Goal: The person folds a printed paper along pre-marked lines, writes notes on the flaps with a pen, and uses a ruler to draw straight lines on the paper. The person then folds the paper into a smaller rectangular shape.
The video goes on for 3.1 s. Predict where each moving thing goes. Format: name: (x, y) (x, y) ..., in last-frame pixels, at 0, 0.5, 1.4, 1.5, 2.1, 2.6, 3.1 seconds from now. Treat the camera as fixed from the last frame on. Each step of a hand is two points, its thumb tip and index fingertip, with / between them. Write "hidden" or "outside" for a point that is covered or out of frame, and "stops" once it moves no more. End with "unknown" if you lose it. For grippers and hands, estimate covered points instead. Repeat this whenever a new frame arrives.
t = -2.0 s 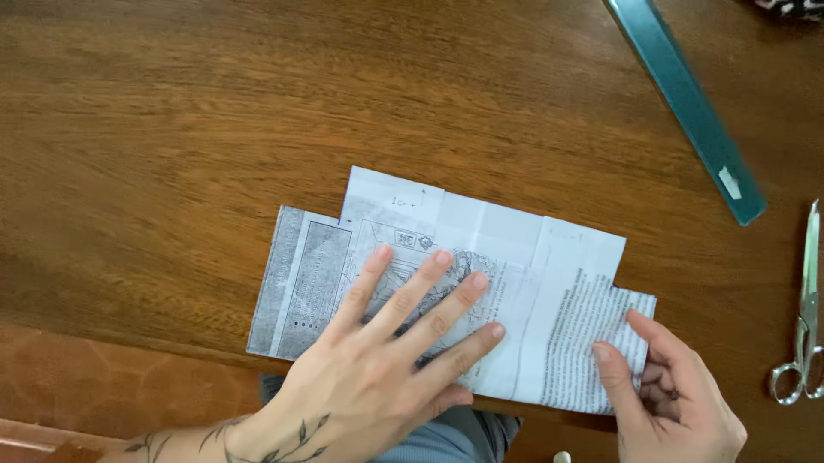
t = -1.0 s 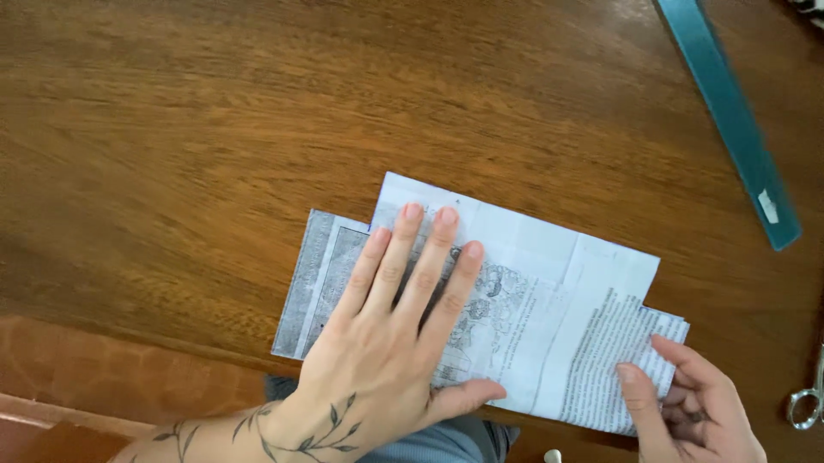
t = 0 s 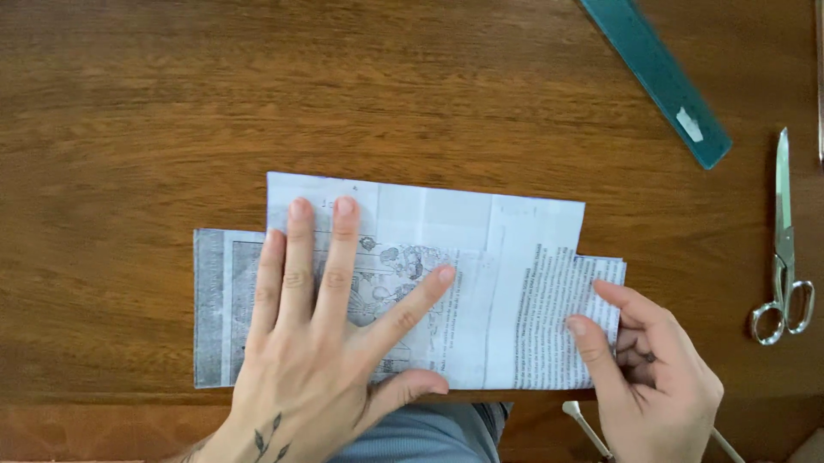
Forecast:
left hand: (454, 393)/(448, 268) (459, 374)/(449, 262) (452, 359)/(452, 262) (455, 368)/(451, 262) (454, 383)/(448, 264) (421, 340)/(376, 227) (431, 346)/(375, 223)
right hand: (575, 319)/(604, 289) (578, 320)/(602, 286) (443, 402)/(436, 364) (423, 391)/(443, 318) (424, 392)/(479, 271) (425, 377)/(489, 266) (428, 347)/(505, 231)

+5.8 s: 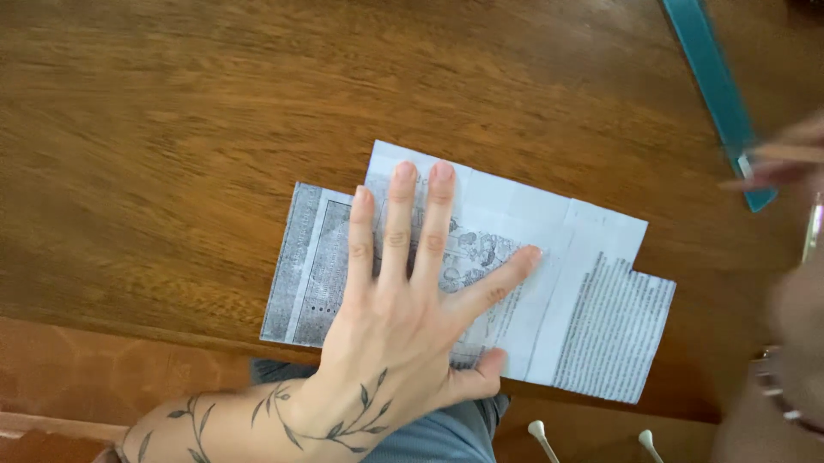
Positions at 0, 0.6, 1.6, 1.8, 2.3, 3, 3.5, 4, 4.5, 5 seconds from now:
orange ballpoint pen: (792, 154) (623, 210) (615, 219) (621, 214) (606, 228) (603, 240) (603, 259) (596, 272) (598, 262) (599, 259)
left hand: (505, 360)/(548, 245) (496, 356)/(535, 233) (495, 351)/(536, 237) (497, 355)/(536, 238) (503, 354)/(518, 232) (503, 356)/(512, 231) stops
right hand: (748, 192)/(737, 168) (494, 185)/(505, 183) (491, 182)/(501, 182) (498, 181)/(508, 182) (481, 228)/(488, 223) (481, 226)/(481, 231) (480, 226)/(483, 240) stops

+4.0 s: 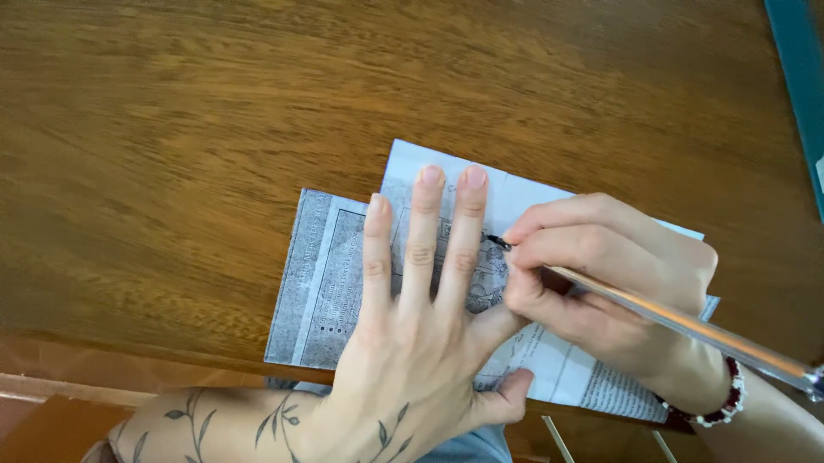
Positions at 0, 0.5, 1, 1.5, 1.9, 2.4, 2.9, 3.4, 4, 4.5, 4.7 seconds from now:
printed white paper template: (487, 286) (486, 283) (485, 284) (505, 285) stops
orange ballpoint pen: (657, 311) (660, 299) (660, 295) outside (771, 310) (753, 324) (751, 324) (751, 324) (794, 293) (790, 282) (788, 281)
left hand: (529, 377)/(548, 246) (531, 377)/(545, 251) (533, 377)/(548, 250) (535, 380)/(600, 264) (543, 376)/(605, 265) (539, 371)/(599, 260) (546, 369)/(599, 261) (550, 370)/(600, 259) (540, 372)/(605, 262) stops
right hand: (513, 239)/(516, 261) (510, 238)/(517, 256) (509, 243)/(516, 259) (722, 219)/(771, 214) (641, 270)/(666, 273) (619, 275)/(633, 280) (619, 275)/(637, 281) (623, 270)/(636, 282) (657, 232)/(684, 237) (647, 224)/(672, 232) (646, 224)/(668, 234)

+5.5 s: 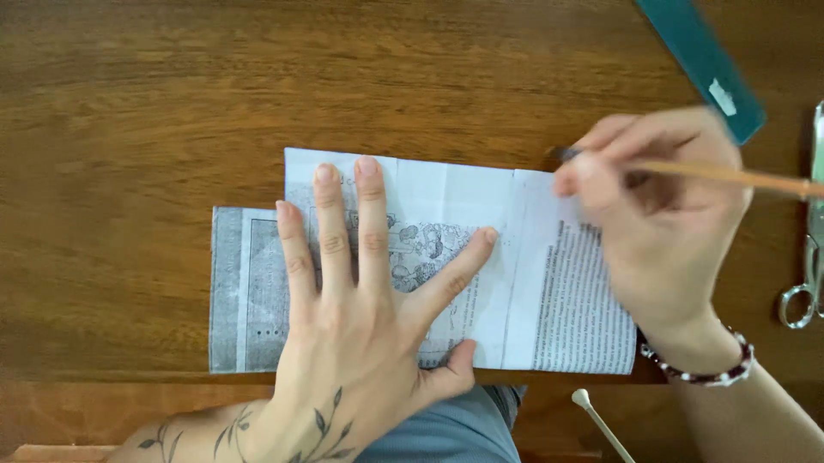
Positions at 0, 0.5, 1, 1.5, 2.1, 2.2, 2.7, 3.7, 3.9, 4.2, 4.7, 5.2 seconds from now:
printed white paper template: (425, 266) (502, 290) outside (458, 338) (448, 332) (443, 321) (419, 351) (416, 330) stops
blue plastic ruler: (693, 55) (693, 55) outside (678, 49) (481, 241) (477, 240) (460, 276) (445, 225) (446, 222) (444, 223) (435, 221) (436, 220)
orange ballpoint pen: (702, 172) outside (688, 175) (791, 228) (678, 306) (674, 305) (637, 357) (630, 360) (632, 358) stops
left hand: (482, 342)/(496, 223) (445, 397)/(392, 245) outside (400, 415)/(431, 347) (477, 434)/(505, 382) (466, 425)/(509, 363) (506, 396)/(464, 297) (469, 377)/(451, 246) (469, 376)/(451, 248) (470, 369)/(452, 247) (467, 357)/(448, 244) (469, 358)/(453, 244)
right hand: (582, 153)/(612, 150) (800, 106)/(802, 86) (732, 120)/(735, 53) (808, 121)/(815, 57) (630, 234)/(634, 219) (619, 239)/(625, 221) (594, 285)/(590, 262) (595, 285)/(595, 277) stops

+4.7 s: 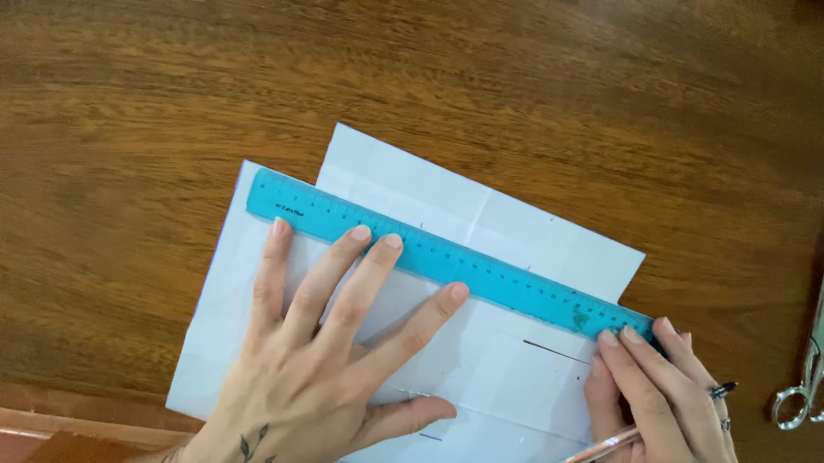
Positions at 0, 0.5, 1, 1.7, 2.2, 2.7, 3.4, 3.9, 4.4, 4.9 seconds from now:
orange ballpoint pen: (639, 430) (636, 431) (632, 433) (743, 443) (712, 305) (682, 343) (603, 286) (566, 319) (567, 319) (655, 320)
left hand: (462, 411)/(461, 290) (464, 414)/(465, 291) (469, 417)/(476, 294) (479, 412)/(479, 288) (474, 418)/(484, 295) (471, 414)/(484, 291) (470, 411)/(480, 288) (466, 412)/(476, 292) (468, 411)/(475, 291) (464, 410)/(484, 288)
right hand: (602, 353)/(609, 337) (604, 349)/(609, 337) (605, 345)/(605, 339) (757, 444)/(700, 399) (624, 287)/(635, 277) (566, 292)/(574, 299) (478, 268)/(472, 260) (469, 287)/(460, 277) (472, 293)/(461, 277) (559, 299)/(557, 304)

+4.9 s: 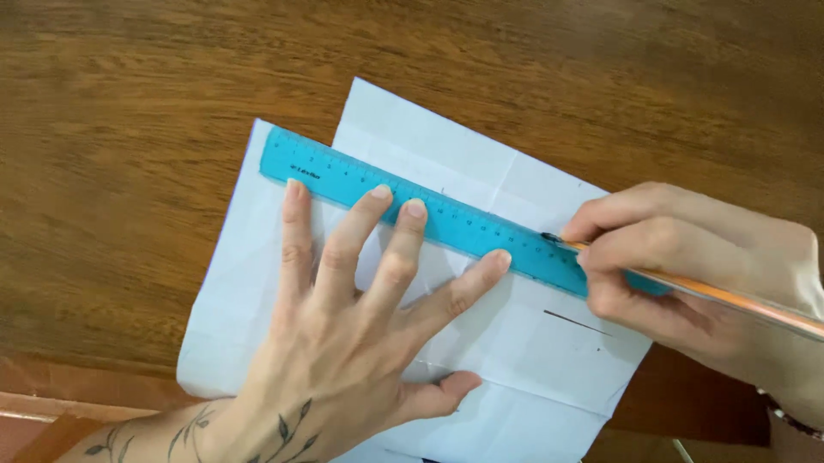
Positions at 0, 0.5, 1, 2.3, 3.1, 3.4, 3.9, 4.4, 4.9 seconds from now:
printed white paper template: (422, 350) (424, 349) (418, 348) (421, 318) (437, 321) (436, 324) (445, 317) stops
blue plastic ruler: (471, 231) (472, 229) (470, 230) (505, 302) (522, 220) (542, 194) (528, 184) (543, 186) (534, 197)
orange ballpoint pen: (689, 286) (712, 279) (679, 269) (690, 237) (715, 281) (678, 285) (675, 304) (738, 278) (746, 290)
left hand: (479, 385)/(505, 256) (495, 381)/(509, 258) (500, 383)/(505, 259) (490, 389)/(511, 325) (503, 416)/(524, 239) (502, 407)/(514, 219) (492, 382)/(494, 198) (483, 357)/(490, 184) (497, 339)/(488, 194)
right hand: (583, 267)/(582, 272) (593, 252)/(599, 266) (534, 249)/(523, 243) (617, 244)/(633, 177) (625, 253)/(632, 229) (609, 284)/(627, 222) (629, 255)/(626, 221) (675, 242)/(686, 203) (668, 253)/(689, 218)

